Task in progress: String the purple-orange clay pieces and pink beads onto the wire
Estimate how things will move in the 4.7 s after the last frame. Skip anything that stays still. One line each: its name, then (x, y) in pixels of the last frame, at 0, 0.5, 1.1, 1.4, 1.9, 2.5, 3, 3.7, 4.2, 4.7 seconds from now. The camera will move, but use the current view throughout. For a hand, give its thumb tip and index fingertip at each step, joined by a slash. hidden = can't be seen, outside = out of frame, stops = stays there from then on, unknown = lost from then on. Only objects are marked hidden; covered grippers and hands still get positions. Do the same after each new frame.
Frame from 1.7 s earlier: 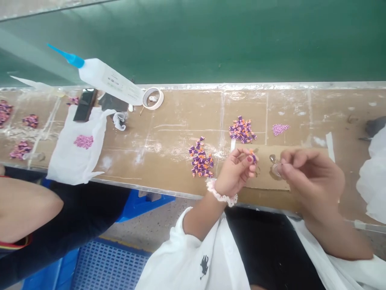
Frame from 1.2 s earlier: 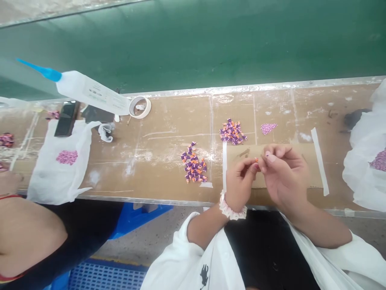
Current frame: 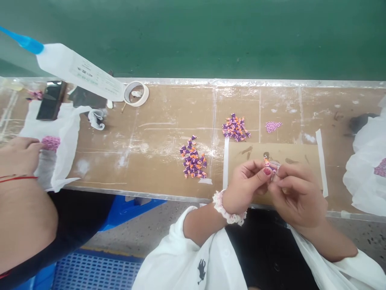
purple-orange clay piece: (270, 168) (268, 164) (271, 166) (272, 166) (274, 169) (273, 171) (233, 129) hidden hidden hidden
small pink bead: hidden hidden hidden hidden hidden hidden (282, 124) (288, 128) (272, 168) (269, 169)
left hand: (275, 169)/(272, 172) (273, 165)/(270, 170) (276, 169)/(276, 172) (275, 169)/(276, 173) (276, 172)/(275, 177) (276, 174)/(275, 178) (237, 132)/(234, 121) (261, 163)/(263, 160) (273, 167)/(273, 170) (269, 166)/(272, 173)
right hand: (273, 176)/(279, 190) (273, 174)/(272, 182) (273, 179)/(282, 173) (273, 175)/(280, 172) (275, 178)/(282, 177) (276, 180)/(282, 181) (288, 128)/(283, 128) (287, 129)/(287, 132) (278, 166)/(275, 171) (274, 171)/(270, 169)

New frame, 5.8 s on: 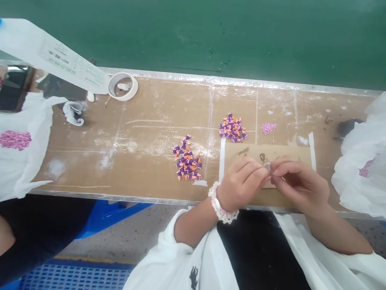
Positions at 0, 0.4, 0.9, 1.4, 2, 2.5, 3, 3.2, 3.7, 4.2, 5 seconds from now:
thin metal wire: hidden (278, 170) (271, 166) (277, 168) (272, 174) (262, 177) (265, 185) (263, 182) (265, 184) hidden hidden
purple-orange clay piece: hidden hidden hidden hidden (202, 143) (248, 175) (256, 176) (258, 177) (257, 177) (256, 176) hidden
left hand: (269, 178)/(270, 179) (246, 164)/(248, 164) (174, 140)/(175, 137) (190, 137)/(191, 138) (199, 144)/(198, 144) (251, 176)/(246, 174) (264, 174)/(252, 181) (266, 174)/(253, 183) (269, 179)/(255, 184) (269, 182)/(252, 181) (243, 148)/(235, 130)
right hand: (274, 177)/(275, 179) (281, 173)/(281, 169) (278, 173)/(272, 170) (282, 171)/(284, 171) (276, 176)/(278, 179) (269, 180)/(279, 185) (271, 188)/(281, 197) (268, 188)/(275, 195) (269, 185)/(274, 196) (265, 184)/(264, 187) (280, 131)/(273, 130)

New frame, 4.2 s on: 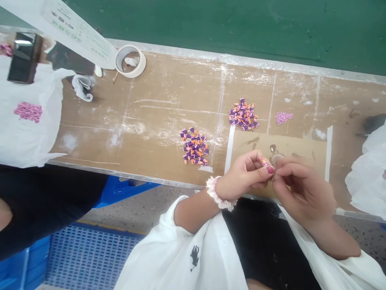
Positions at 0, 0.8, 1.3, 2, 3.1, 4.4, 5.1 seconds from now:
small pink bead: hidden (290, 117) (296, 123) (294, 165) (295, 172) hidden hidden
left hand: (283, 172)/(262, 171) (255, 135)/(248, 116) (259, 141)/(257, 125) (298, 165)/(293, 169) (292, 170)/(291, 176) (192, 146)/(196, 143) (208, 135)/(207, 139)
right hand: (276, 174)/(276, 178) (295, 122)/(287, 121) (299, 125)/(294, 126) (298, 167)/(298, 169) (296, 173)/(307, 179) (304, 162)/(309, 166) (296, 167)/(304, 172)

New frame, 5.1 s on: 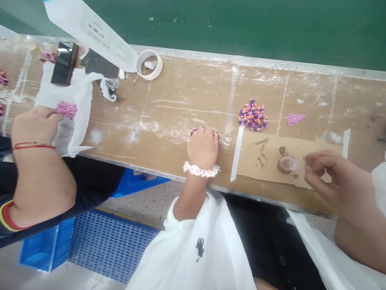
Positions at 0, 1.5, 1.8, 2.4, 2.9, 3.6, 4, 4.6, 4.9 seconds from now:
thin metal wire: (300, 164) (281, 170) hidden hidden hidden hidden hidden hidden hidden
purple-orange clay piece: (215, 134) (274, 160) (277, 152) hidden hidden hidden hidden hidden hidden
small pink bead: hidden hidden hidden (303, 119) (306, 123) (301, 137) (300, 153) (299, 158) (300, 162)
left hand: (217, 135)/(216, 139) (290, 161)/(270, 167) (288, 148)/(271, 155) (268, 132)/(260, 116) (271, 138)/(266, 127) (283, 150)/(285, 148) (295, 160)/(302, 157) (300, 159)/(297, 163) (300, 162)/(299, 166)
right hand: (306, 170)/(315, 176) (283, 174)/(290, 182) (287, 165)/(294, 166) (305, 124)/(300, 120) (311, 127)/(305, 127) (303, 135)/(306, 141) (302, 151)/(301, 161) (301, 157)/(306, 158) (303, 166)/(310, 168)

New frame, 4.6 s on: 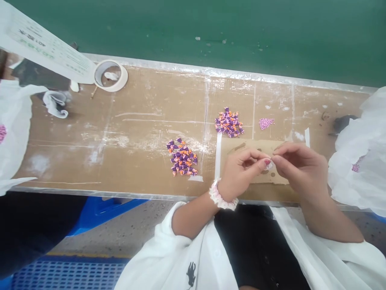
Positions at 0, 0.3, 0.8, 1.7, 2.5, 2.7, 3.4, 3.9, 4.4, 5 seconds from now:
thin metal wire: hidden hidden hidden hidden (270, 167) (267, 166) (274, 164) (277, 167) (276, 170) (260, 174)
purple-orange clay piece: hidden hidden hidden hidden hidden hidden hidden (196, 158) (213, 161) (249, 169)
small pink bead: (271, 160) (272, 163) (272, 165) (269, 165) (259, 161) (258, 161) hidden hidden hidden hidden
left hand: (271, 161)/(270, 164) (271, 164)/(272, 167) (269, 166)/(271, 167) (266, 166)/(267, 167) (259, 161)/(259, 157) (258, 161)/(257, 157) (198, 148)/(200, 149) (197, 162)/(194, 164) (201, 160)/(204, 164) (259, 167)/(248, 172)
right hand: (272, 159)/(276, 159) (275, 167)/(280, 168) (274, 170)/(279, 173) (274, 169)/(277, 173) (277, 168)/(276, 171) (278, 167)/(275, 171) (282, 175)/(284, 178) (281, 173)/(287, 181) (275, 174)/(293, 188) (264, 180)/(273, 192)

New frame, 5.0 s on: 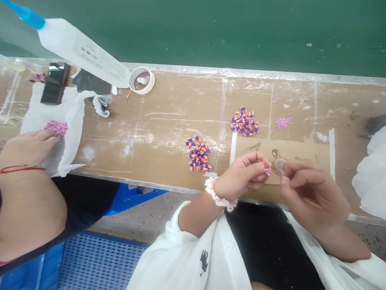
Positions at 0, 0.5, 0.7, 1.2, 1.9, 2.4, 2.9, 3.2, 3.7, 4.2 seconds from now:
purple-orange clay piece: (266, 167) (269, 168) (269, 168) (267, 169) (269, 166) (273, 168) (272, 165) (276, 167) (277, 171) (277, 171)
left hand: (277, 165)/(264, 170) (280, 168)/(265, 171) (280, 168)/(264, 171) (282, 173)/(265, 174) (273, 162)/(269, 167) (278, 168)/(274, 171) (284, 168)/(275, 171) (289, 168)/(275, 174) (291, 171)/(275, 177) (293, 172)/(275, 177)
right hand: (281, 180)/(292, 192) (278, 179)/(288, 189) (278, 180)/(287, 188) (278, 180)/(284, 186) (292, 165)/(299, 164) (281, 178)/(282, 178) (281, 176)/(280, 181) (284, 180)/(281, 184) (287, 180)/(286, 190) (286, 181)/(283, 189)

